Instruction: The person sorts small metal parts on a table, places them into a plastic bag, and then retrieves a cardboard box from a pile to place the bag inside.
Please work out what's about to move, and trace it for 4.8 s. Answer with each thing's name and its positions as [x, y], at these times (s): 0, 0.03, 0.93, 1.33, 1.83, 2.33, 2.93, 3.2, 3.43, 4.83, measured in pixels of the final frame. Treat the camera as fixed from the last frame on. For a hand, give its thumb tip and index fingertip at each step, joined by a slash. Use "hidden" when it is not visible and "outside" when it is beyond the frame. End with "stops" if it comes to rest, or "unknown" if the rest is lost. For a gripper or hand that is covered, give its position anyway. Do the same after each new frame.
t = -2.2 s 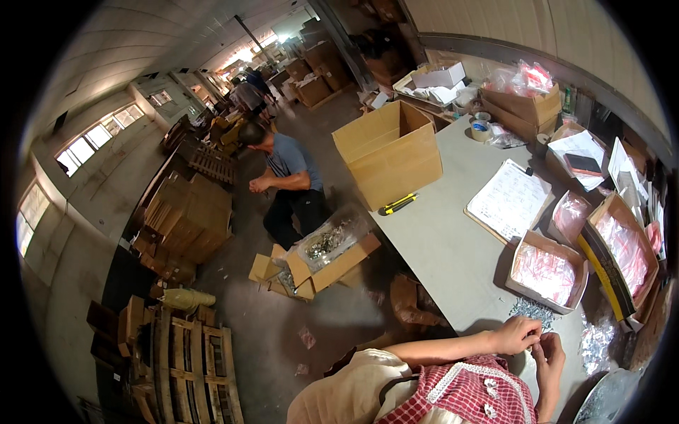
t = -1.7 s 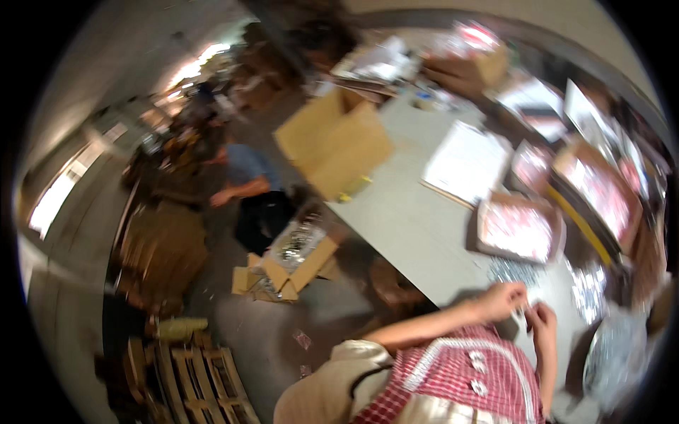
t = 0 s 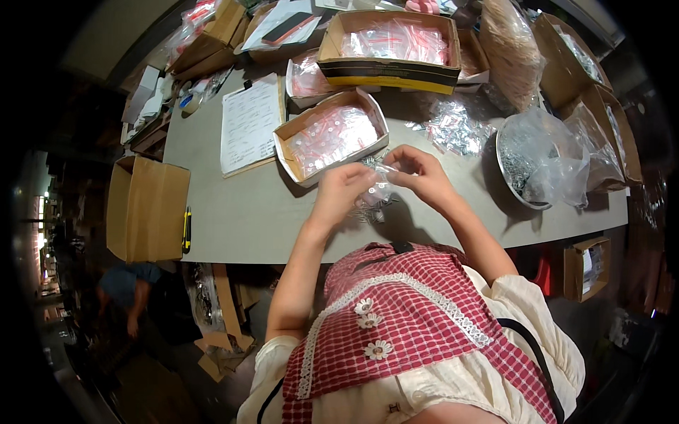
small clear zip bag: [380, 184] [380, 183] [392, 199] [397, 206] [395, 212] [393, 204] [399, 205] [400, 210] [405, 217] [385, 201]
left hand: [376, 179]/[378, 177] [376, 178]/[378, 177] [378, 191]/[378, 193] [395, 196]/[389, 203] [393, 200]/[394, 209] [383, 192]/[382, 196] [384, 200]/[384, 200] [389, 202]/[386, 203] [392, 199]/[383, 206] [384, 215]/[380, 191]
right hand: [389, 177]/[387, 168] [390, 179]/[388, 171] [390, 187]/[405, 185] [393, 200]/[406, 194] [395, 203]/[409, 202] [388, 202]/[390, 193] [402, 204]/[406, 204] [399, 212]/[408, 207] [395, 209]/[408, 205] [392, 196]/[391, 185]

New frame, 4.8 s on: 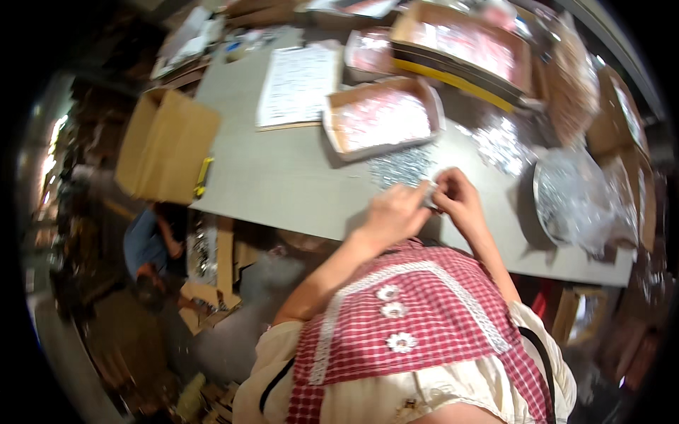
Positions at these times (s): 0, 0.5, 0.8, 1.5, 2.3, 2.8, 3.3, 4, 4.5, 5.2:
small clear zip bag: [429, 196] [430, 196] [421, 189] [419, 190] [426, 188] [423, 191] [419, 190] [421, 201] [471, 172] hidden
pinch of small silver screws: hidden hidden hidden [439, 185] [435, 179] [428, 191] [422, 193] [420, 206] [469, 176] hidden
left hand: [424, 209]/[428, 185] [425, 208]/[432, 186] [415, 195]/[413, 179] [418, 198]/[413, 182] [426, 201]/[423, 182] [414, 197]/[418, 181] [418, 194]/[417, 180] [421, 186]/[420, 190] [419, 169]/[420, 176] [365, 140]/[378, 142]
right hand: [437, 194]/[439, 183] [436, 196]/[437, 183] [436, 189]/[448, 174] [442, 180]/[438, 182] [442, 179]/[437, 176] [423, 194]/[424, 187] [437, 184]/[435, 183] [431, 190]/[430, 193] [485, 160]/[479, 169] [622, 180]/[613, 183]

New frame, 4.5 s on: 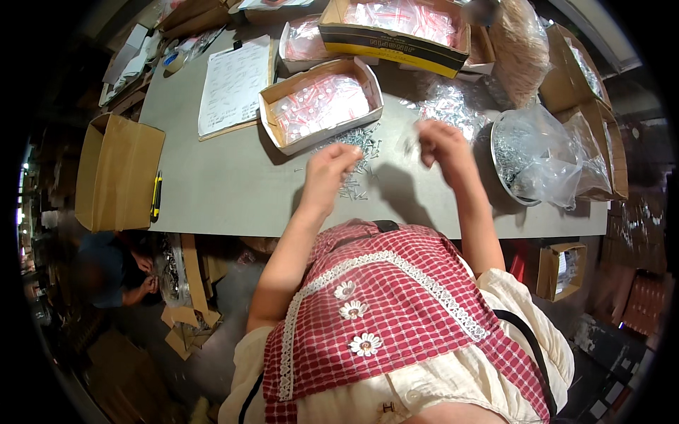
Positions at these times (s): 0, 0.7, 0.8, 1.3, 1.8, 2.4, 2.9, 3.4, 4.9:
small clear zip bag: hidden [306, 142] [308, 150] [355, 178] [358, 181] [356, 183] [365, 193] [367, 199] [352, 163]
left hand: [355, 151]/[359, 158] [294, 134]/[308, 133] [293, 142]/[308, 139] [352, 158]/[352, 135] [358, 179]/[356, 177] [349, 168]/[344, 164] [365, 183]/[366, 190] [364, 187]/[365, 191] [356, 167]/[348, 142]
right hand: [426, 127]/[421, 138] [582, 120]/[573, 125] [581, 125]/[571, 128] [363, 168]/[365, 173] [365, 172]/[365, 166] [368, 191]/[380, 191] [363, 197]/[380, 198] [371, 190]/[382, 199] [364, 152]/[379, 142]

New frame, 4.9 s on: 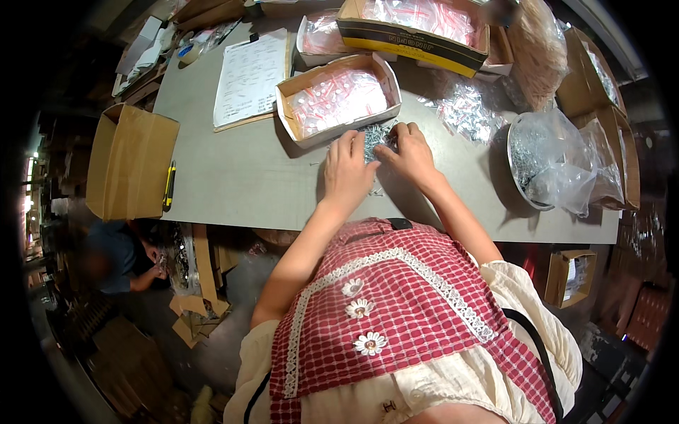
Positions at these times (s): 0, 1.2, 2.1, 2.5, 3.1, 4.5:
small clear zip bag: [368, 159] [393, 181] [394, 184] [379, 183] [369, 177] [368, 175]
left hand: [372, 163]/[365, 138] [402, 188]/[400, 180] [394, 188]/[397, 182] [381, 185]/[378, 179] [376, 177]/[370, 167] [379, 179]/[372, 161]
right hand: [380, 148]/[395, 138] [402, 197]/[396, 185] [404, 193]/[392, 179] [403, 166]/[394, 149] [405, 159]/[406, 153] [405, 162]/[405, 155]

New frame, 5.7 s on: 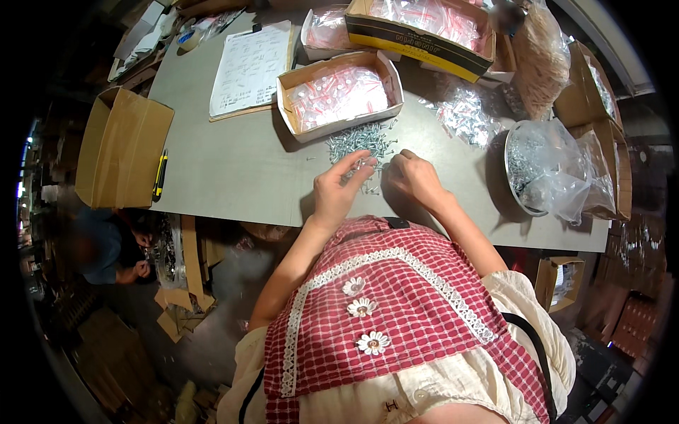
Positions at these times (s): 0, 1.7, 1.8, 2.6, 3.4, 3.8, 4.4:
small clear zip bag: [362, 172] [391, 182] [396, 181] [387, 179] [452, 126] hidden hidden
small clear zip bag: hidden hidden hidden hidden hidden [326, 83] [387, 131]
pinch of small silver screws: [393, 164] [391, 193] [395, 194] [387, 190] [452, 126] hidden hidden
left hand: [369, 170]/[367, 155] [365, 162]/[372, 162] [365, 162]/[372, 161] [384, 164]/[385, 169] [366, 97]/[356, 95] [330, 86]/[324, 92] [379, 135]/[383, 129]
right hand: [395, 176]/[397, 166] [405, 171]/[403, 168] [406, 173]/[404, 170] [398, 170]/[395, 161] [464, 131]/[454, 132] [432, 149]/[425, 146] [388, 137]/[396, 116]

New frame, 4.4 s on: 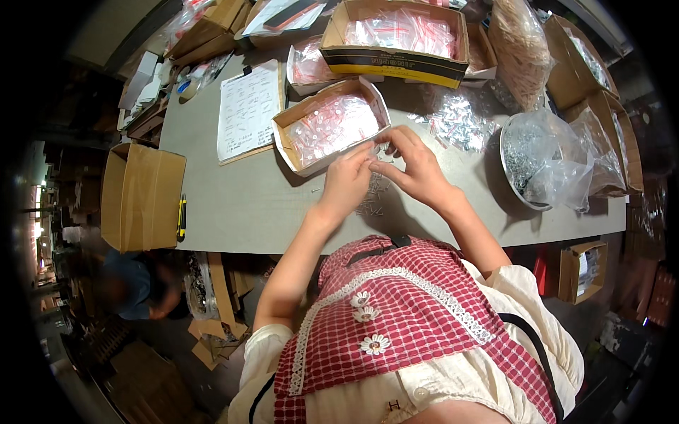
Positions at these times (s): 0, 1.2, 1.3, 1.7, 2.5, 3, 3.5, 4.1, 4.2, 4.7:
small clear zip bag: [377, 156] [388, 196] [390, 197] [384, 200] [392, 211] [390, 207] [387, 195] [368, 196] stops
pinch of small silver screws: hidden hidden hidden hidden hidden hidden hidden [378, 165] [375, 167] [390, 174]
left hand: [370, 161]/[374, 154] [387, 190]/[384, 190] [384, 191]/[380, 189] [381, 188]/[376, 184] [389, 203]/[393, 209] [383, 210]/[380, 204] [384, 206]/[387, 184] [375, 198]/[368, 184] stops
right hand: [376, 162]/[381, 141] [395, 188]/[393, 184] [397, 194]/[394, 193] [395, 202]/[405, 205] [396, 205]/[403, 212] [397, 199]/[404, 196] [387, 194]/[396, 198] [376, 179]/[381, 164] [377, 177]/[379, 167] [397, 174]/[384, 168]

